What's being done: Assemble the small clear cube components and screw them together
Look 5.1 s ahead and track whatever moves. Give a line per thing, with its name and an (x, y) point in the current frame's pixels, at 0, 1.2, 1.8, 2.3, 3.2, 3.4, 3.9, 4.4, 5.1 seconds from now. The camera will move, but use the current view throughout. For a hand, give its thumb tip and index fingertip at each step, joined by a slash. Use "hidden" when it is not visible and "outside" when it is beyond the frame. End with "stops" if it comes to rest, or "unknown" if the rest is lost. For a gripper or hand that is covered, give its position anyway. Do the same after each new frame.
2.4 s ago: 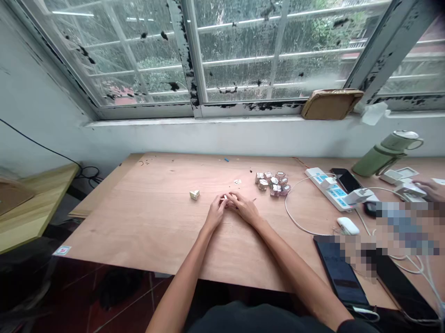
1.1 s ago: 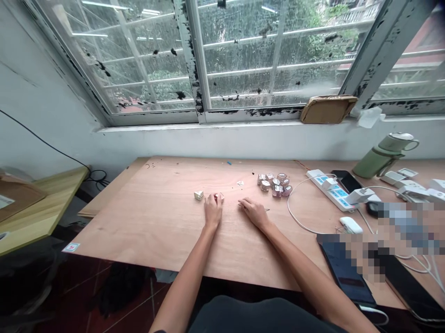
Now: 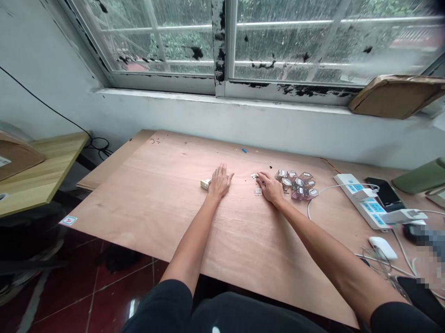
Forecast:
small red-handled screwdriver: hidden (266, 184) hidden hidden (266, 193) (269, 194) (270, 196) (269, 197) (271, 200)
left hand: (233, 174)/(228, 165) (226, 172)/(226, 168) (228, 172)/(226, 164) (251, 192)/(251, 187) (257, 191)/(256, 185) (251, 191)/(258, 186) (255, 192)/(258, 187) stops
right hand: (258, 180)/(256, 174) (260, 180)/(259, 180) (257, 180)/(257, 180) (263, 188)/(261, 187) (263, 191)/(262, 190) (265, 192)/(265, 191) (262, 194)/(263, 196) (261, 195)/(261, 196) (262, 194)/(258, 193)

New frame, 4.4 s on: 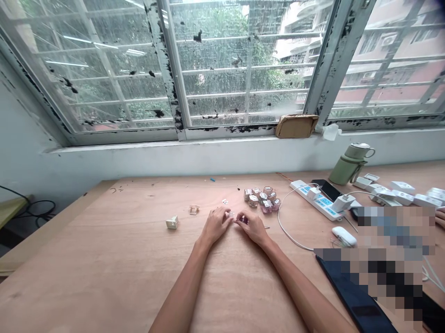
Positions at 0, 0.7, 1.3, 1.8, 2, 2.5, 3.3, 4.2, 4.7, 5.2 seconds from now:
small clear insert with metal prongs: (231, 216) (233, 216) (235, 215) (235, 215) (235, 215) (237, 215) (221, 204) (211, 205) (225, 202) (231, 205)
left hand: (231, 218)/(232, 212) (232, 218)/(232, 213) (234, 219)/(234, 213) (236, 220)/(235, 212) (236, 220)/(235, 212) (237, 220)/(235, 215) (222, 207)/(217, 205) (217, 206)/(213, 204) (228, 204)/(225, 200) (232, 210)/(231, 203)
right hand: (235, 219)/(236, 221) (236, 218)/(233, 219) (241, 213)/(237, 207) (241, 212)/(238, 211) (242, 211)/(239, 210) (240, 212)/(239, 210) (229, 206)/(229, 203) (223, 219)/(223, 221) (231, 226)/(235, 225) (232, 225)/(232, 224)

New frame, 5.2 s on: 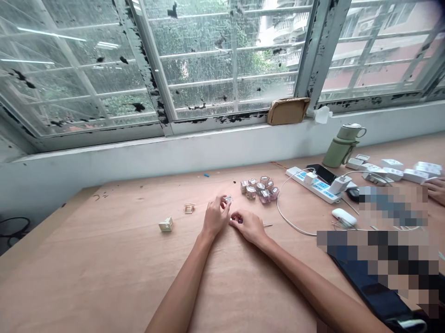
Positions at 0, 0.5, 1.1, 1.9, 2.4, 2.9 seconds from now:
small clear insert with metal prongs: (227, 200) (226, 200) (235, 208) (236, 207) stops
small red-handled screwdriver: (238, 219) (240, 219) (251, 212) stops
left hand: (229, 205)/(227, 198) (228, 204)/(226, 197) (237, 214)/(237, 209) (236, 211)/(236, 204) (239, 214)/(240, 208) (237, 211)/(236, 204)
right hand: (231, 221)/(231, 220) (236, 219)/(233, 221) (242, 209)/(241, 211) (242, 210)/(242, 201) (244, 212)/(243, 197) (242, 212)/(241, 198)

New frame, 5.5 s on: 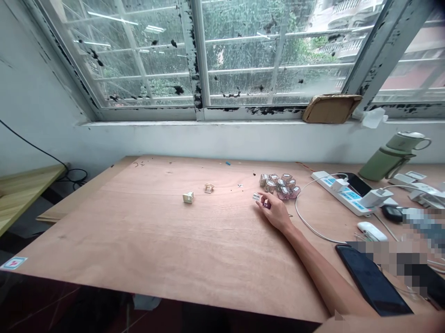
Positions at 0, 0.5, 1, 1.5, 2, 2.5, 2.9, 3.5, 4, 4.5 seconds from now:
small clear insert with metal prongs: (256, 197) (257, 196) (250, 196) (243, 195) (239, 188) stops
small red-handled screwdriver: (267, 204) (267, 204) (259, 203) (250, 203) (247, 195) stops

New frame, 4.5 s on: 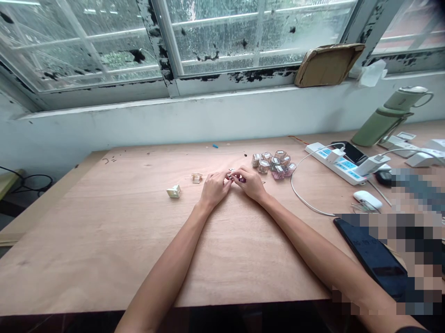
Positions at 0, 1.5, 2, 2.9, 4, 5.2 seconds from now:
small clear insert with metal prongs: (229, 176) (215, 169) (215, 169) (226, 174) (229, 173) (236, 184)
small red-handled screwdriver: (241, 179) (234, 182) (230, 183) (240, 178) (243, 177) (254, 167)
left hand: (231, 181)/(232, 173) (218, 172)/(215, 167) (219, 172)/(216, 167) (230, 178)/(229, 172) (230, 178)/(228, 172) (236, 187)/(238, 183)
right hand: (232, 177)/(230, 177) (233, 182)/(222, 175) (228, 183)/(222, 183) (232, 175)/(228, 172) (235, 171)/(234, 170) (253, 162)/(249, 167)

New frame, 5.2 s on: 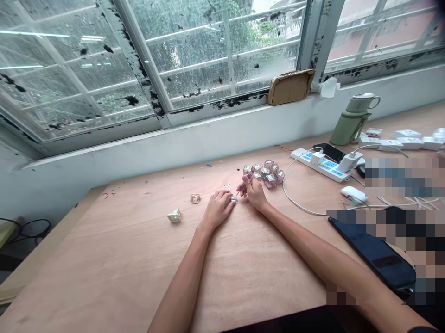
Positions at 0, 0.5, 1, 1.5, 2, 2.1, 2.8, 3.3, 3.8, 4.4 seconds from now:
small red-handled screwdriver: (247, 180) (244, 181) (243, 182) (243, 184) (242, 184) (242, 184) (236, 179) stops
right hand: (245, 177)/(243, 182) (241, 178)/(241, 185) (241, 180)/(240, 185) (241, 180)/(239, 185) (240, 181)/(239, 186) (240, 181)/(239, 186) (233, 189)/(234, 187) stops

